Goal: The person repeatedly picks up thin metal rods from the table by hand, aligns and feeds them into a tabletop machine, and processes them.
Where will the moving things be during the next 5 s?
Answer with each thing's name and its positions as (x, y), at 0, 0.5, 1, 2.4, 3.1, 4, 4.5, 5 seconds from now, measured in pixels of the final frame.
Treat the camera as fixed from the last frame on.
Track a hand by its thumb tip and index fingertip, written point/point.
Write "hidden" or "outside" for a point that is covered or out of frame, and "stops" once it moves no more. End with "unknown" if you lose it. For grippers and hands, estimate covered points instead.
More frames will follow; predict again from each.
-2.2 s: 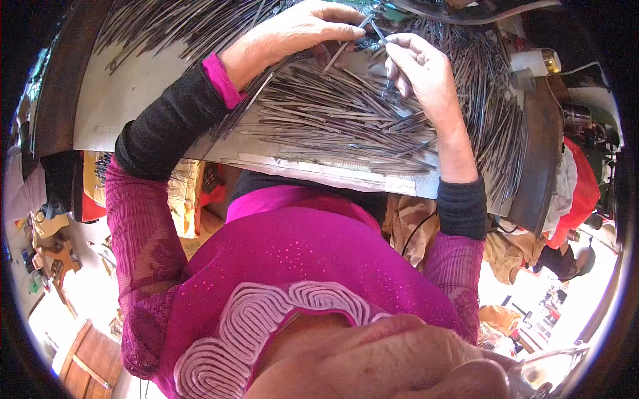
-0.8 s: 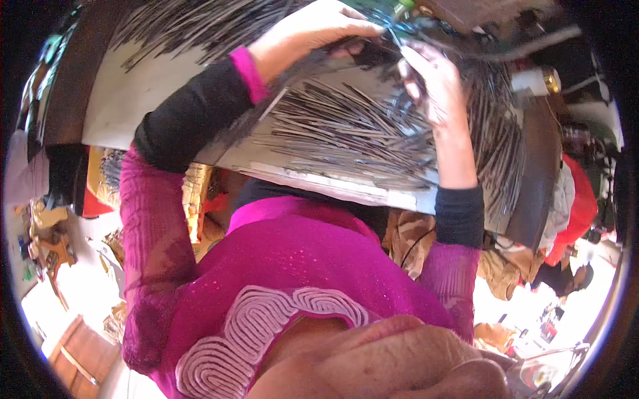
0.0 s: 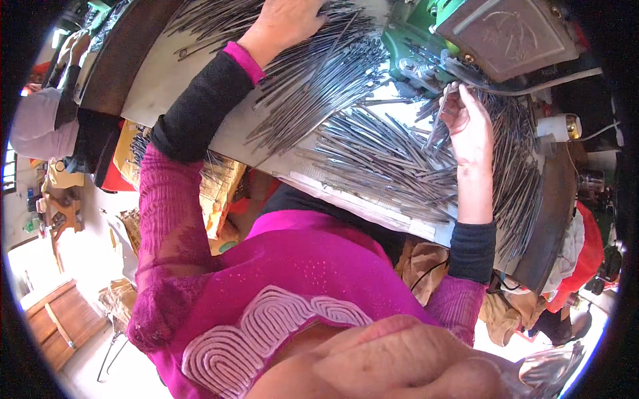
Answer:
hinged metal rod assembly: (440, 112) (436, 119) (435, 115) (435, 111) (437, 110) (435, 114) (435, 116) (420, 104)
flat metal rod: hidden hidden hidden hidden (374, 116) (407, 123) (407, 127) (392, 109)
left hand: (328, 14)/(314, 6) (389, 55)/(383, 45) (414, 67)/(410, 55) (417, 66)/(411, 53) (411, 71)/(401, 78) (421, 68)/(416, 64) (423, 70)/(418, 75) (419, 90)/(409, 84)
right hand: (465, 90)/(453, 85) (442, 91)/(431, 84) (434, 95)/(429, 88) (438, 90)/(429, 85) (441, 90)/(430, 86) (436, 100)/(429, 94) (439, 100)/(429, 97) (418, 117)/(411, 116)

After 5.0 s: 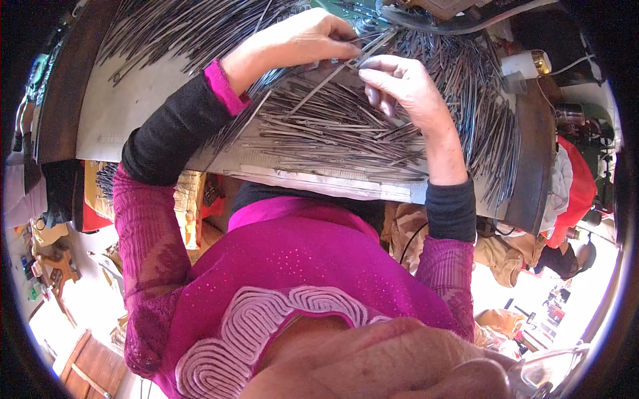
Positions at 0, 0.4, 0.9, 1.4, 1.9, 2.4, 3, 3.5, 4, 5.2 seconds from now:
hinged metal rod assembly: (363, 63) (369, 61) (371, 60) (385, 26) (391, 22) (392, 23) (387, 62) (390, 87) (377, 101) (372, 105)
left hand: (358, 48)/(349, 44) (356, 61)/(349, 63) (349, 67)/(351, 60) (349, 22)/(339, 31) (352, 11)/(337, 29) (356, 9)/(331, 23) (325, 52)/(312, 47) (315, 51)/(302, 45) (339, 52)/(326, 51) (350, 31)/(348, 39)
right hand: (363, 76)/(356, 77) (371, 81)/(367, 82) (389, 59)/(379, 59) (420, 39)/(408, 34) (425, 38)/(414, 32) (425, 37)/(415, 31) (388, 71)/(386, 62) (383, 81)/(376, 69) (372, 91)/(361, 75) (366, 94)/(358, 79)

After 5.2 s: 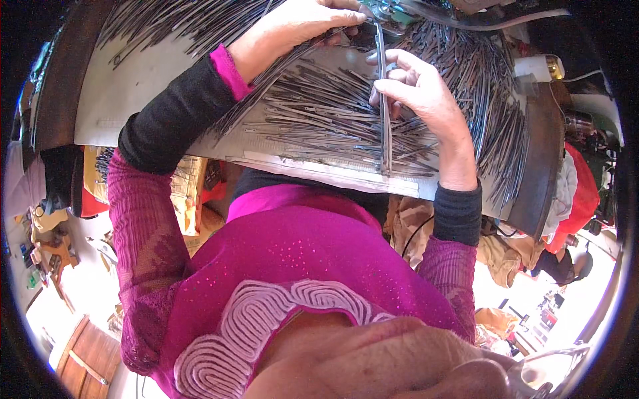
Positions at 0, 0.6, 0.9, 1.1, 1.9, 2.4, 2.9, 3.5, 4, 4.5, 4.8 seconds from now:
hinged metal rod assembly: (384, 95) (383, 94) (383, 83) (385, 75) (396, 80) (392, 80) (393, 78) (488, 129) hidden hidden hidden
hinged metal rod assembly: hidden hidden hidden hidden hidden hidden hidden hidden hidden (408, 61) (392, 54)
left hand: (365, 17)/(363, 26) (373, 18)/(371, 26) (382, 10)/(376, 19) (385, 4)/(379, 12) (382, 3)/(363, 21) (384, 9)/(375, 26) (384, 9)/(366, 27) (342, 39)/(332, 27) (351, 34)/(354, 29) (360, 43)/(357, 44) (360, 32)/(350, 36)
right hand: (379, 83)/(371, 67) (378, 82)/(368, 62) (382, 65)/(376, 54) (387, 56)/(379, 46) (393, 46)/(384, 41) (392, 34)/(384, 33) (392, 31)/(383, 33) (488, 101)/(479, 94) (419, 94)/(415, 80) (405, 62)/(406, 54) (391, 51)/(386, 44)

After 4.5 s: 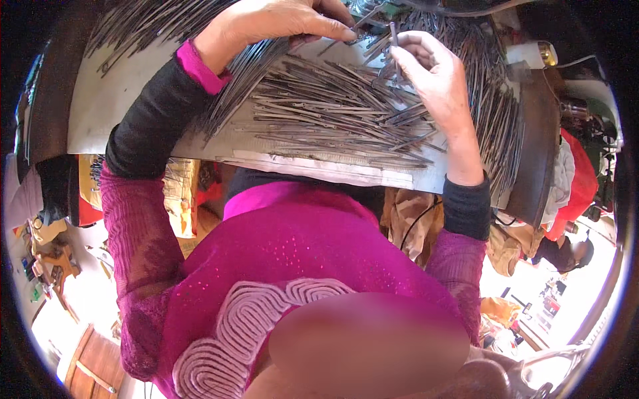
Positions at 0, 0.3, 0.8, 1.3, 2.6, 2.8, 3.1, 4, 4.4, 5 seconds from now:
hinged metal rod assembly: (396, 52) (380, 45) (383, 43) (385, 31) (399, 49) (392, 49) (385, 45) (387, 44) (384, 44) (389, 44)
short thin metal rod: (354, 28) (348, 20) (350, 15) (355, 1) hidden hidden hidden hidden hidden hidden
left hand: (346, 36)/(343, 37) (346, 25)/(336, 29) (352, 21)/(336, 23) (355, 3)/(335, 17) outside outside outside (347, 1)/outside (347, 1)/outside outside/(365, 0)
right hand: (394, 53)/(394, 44) (378, 43)/(374, 35) (381, 31)/(377, 26) (381, 21)/(377, 15) (421, 19)/(407, 14) (415, 17)/(399, 12) (381, 27)/(371, 22) (388, 22)/(372, 19) (382, 24)/(369, 20) (390, 27)/(374, 20)

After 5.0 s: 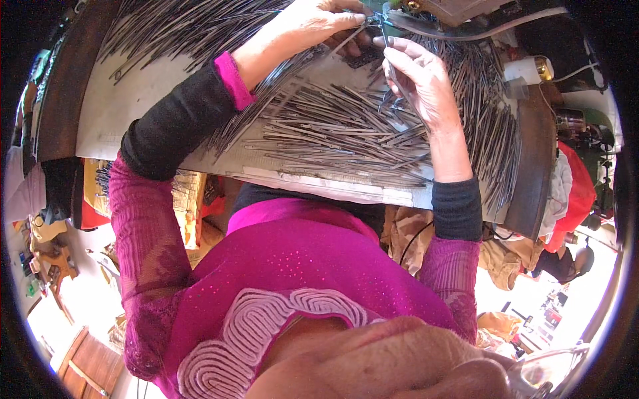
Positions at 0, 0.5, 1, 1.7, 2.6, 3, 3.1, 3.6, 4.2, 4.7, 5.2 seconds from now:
hinged metal rod assembly: (391, 68) (391, 71) (389, 72) (365, 68) (388, 52) (397, 27) (397, 26) (398, 28) (408, 40) (391, 58) (376, 101)
flat metal rod: (341, 45) (364, 88) (360, 90) (332, 88) hidden hidden hidden hidden hidden hidden hidden
left hand: (365, 17)/(369, 24) (365, 17)/(372, 27) (367, 19)/(373, 28) (367, 49)/(355, 48) (366, 50)/(351, 51) (358, 13)/(338, 29) (359, 11)/(334, 26) (359, 10)/(338, 22) (360, 9)/(339, 25) (325, 47)/(316, 35) (356, 25)/(351, 32)
right hand: (392, 51)/(378, 44) (391, 57)/(378, 50) (388, 61)/(379, 49) (361, 89)/(357, 96) (408, 52)/(395, 48) (425, 41)/(410, 35) (424, 40)/(410, 33) (425, 39)/(412, 30) (438, 38)/(431, 30) (392, 66)/(392, 54) (372, 94)/(367, 78)

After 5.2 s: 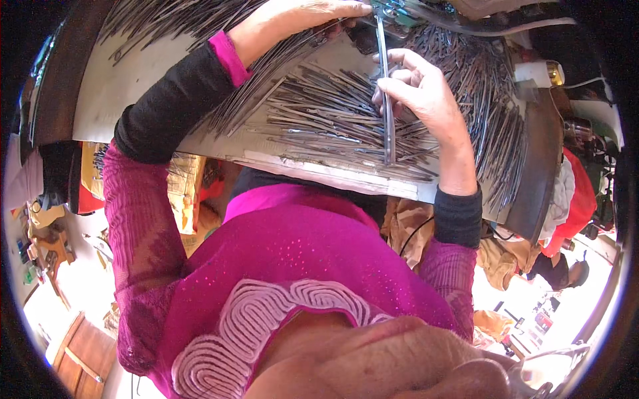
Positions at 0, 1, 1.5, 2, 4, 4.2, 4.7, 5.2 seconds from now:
hinged metal rod assembly: hidden hidden hidden hidden (417, 68) (418, 67) (405, 58) (402, 43)
short thin metal rod: hidden hidden hidden hidden (368, 52) (372, 37) (372, 29) (369, 13)
left hand: (369, 10)/(363, 18) (388, 8)/(378, 16) (385, 5)/(365, 23) (390, 10)/(378, 28) (357, 53)/(359, 43) (361, 42)/(355, 38) (368, 33)/(361, 35) (365, 15)/(354, 19)
right hand: (383, 81)/(378, 65) (386, 65)/(379, 54) (393, 52)/(386, 49) (394, 41)/(386, 38) (420, 62)/(414, 55) (422, 63)/(415, 55) (405, 58)/(400, 48) (403, 39)/(396, 30)

